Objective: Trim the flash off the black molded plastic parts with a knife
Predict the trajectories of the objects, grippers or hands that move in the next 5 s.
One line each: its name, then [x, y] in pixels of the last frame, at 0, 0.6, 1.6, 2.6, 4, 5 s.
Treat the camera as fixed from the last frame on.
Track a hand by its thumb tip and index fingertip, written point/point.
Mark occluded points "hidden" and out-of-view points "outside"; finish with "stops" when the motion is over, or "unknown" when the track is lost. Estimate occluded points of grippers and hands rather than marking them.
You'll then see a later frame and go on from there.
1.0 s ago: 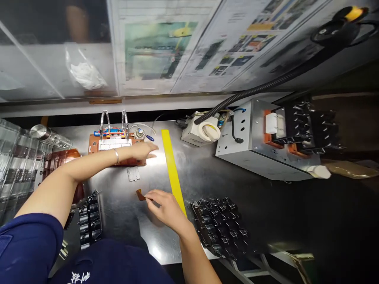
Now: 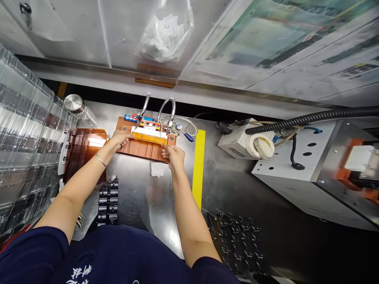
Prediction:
black molded plastic part: [113, 200] [113, 200] [113, 200] [113, 200] [114, 193] [147, 137]
left hand: [135, 137]/[127, 137] [135, 136]/[127, 135] [129, 138]/[126, 142] [132, 136]/[128, 139] [119, 140]/[117, 142] [141, 148]/[147, 141]
right hand: [164, 147]/[166, 149] [165, 146]/[165, 147] [163, 144]/[164, 149] [164, 144]/[165, 148] [108, 212]/[113, 203] [186, 145]/[184, 140]

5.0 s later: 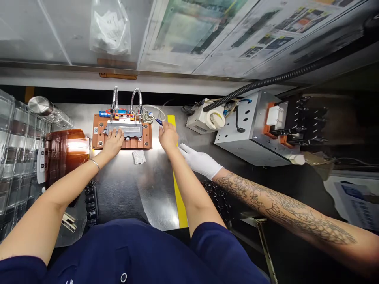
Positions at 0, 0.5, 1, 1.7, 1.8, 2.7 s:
black molded plastic part: [125, 129] [125, 132] [125, 142] [102, 227] [75, 254] hidden
blue valve lever: [159, 121] [161, 113] stops
left hand: [120, 140]/[125, 133] [121, 140]/[124, 134] [114, 143]/[107, 137] [85, 251]/[94, 253] [54, 283]/outside unknown
right hand: [158, 129]/[157, 125] [163, 117]/[162, 114] [138, 145]/[142, 136] [109, 266]/[100, 245] [120, 240]/[116, 220] unknown

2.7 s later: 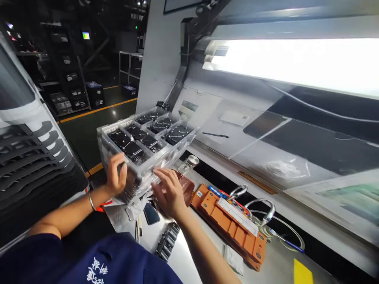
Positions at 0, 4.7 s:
left hand: [126, 165]/[125, 152] outside

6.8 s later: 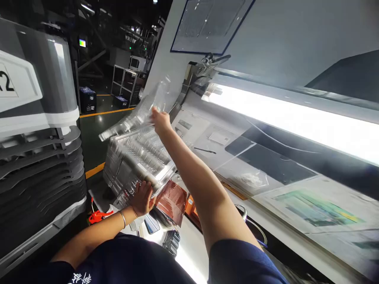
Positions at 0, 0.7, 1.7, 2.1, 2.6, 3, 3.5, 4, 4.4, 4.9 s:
amber film strip: hidden hidden hidden [184, 212] [191, 210] [213, 223] outside outside outside [235, 233]
clear plastic tray: [144, 110] [148, 67] [142, 139] [142, 139] [142, 139] [142, 139] [142, 139] hidden hidden hidden
left hand: [152, 198]/[155, 187] [152, 200]/[150, 187] [176, 221]/[173, 220] [181, 210]/[176, 210] [200, 223]/[201, 224] [186, 205]/[184, 207] [181, 203]/[179, 197] [259, 251]/[258, 252] [280, 266]/[279, 267] [227, 218]/[220, 218]

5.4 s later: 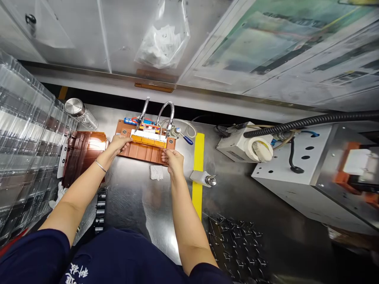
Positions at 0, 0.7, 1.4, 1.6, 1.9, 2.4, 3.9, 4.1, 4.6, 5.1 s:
black molded plastic part: [101, 210] [101, 210] [101, 210] [101, 210] [121, 200] [147, 146] [137, 195] [129, 217] [67, 269] outside
left hand: [134, 139]/[128, 141] [133, 139]/[128, 139] [126, 143]/[124, 141] [122, 150]/[121, 150] [108, 160]/[110, 159] [136, 155]/[142, 152] [108, 235]/[107, 239] [93, 278]/outside outside outside
right hand: [162, 149]/[165, 152] [163, 148]/[166, 150] [157, 158]/[157, 157] [95, 216]/[109, 193] [120, 206]/[122, 201] [148, 162]/[147, 154] [154, 217]/[154, 203] [121, 253]/[118, 242] outside/[100, 282] outside

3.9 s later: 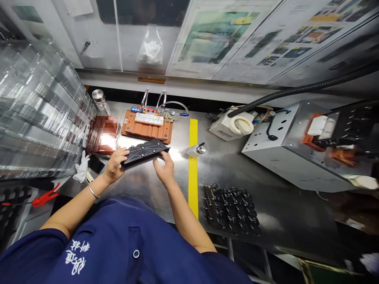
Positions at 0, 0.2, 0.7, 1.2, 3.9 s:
black molded plastic part: [144, 152] [138, 157] [98, 178] outside hidden
left hand: [126, 162]/[126, 159] [118, 174]/[123, 176] [76, 204]/[80, 205] outside unknown
right hand: [156, 158]/[156, 151] [133, 176]/[131, 172] [120, 195]/[120, 186] [68, 239]/[77, 225] outside

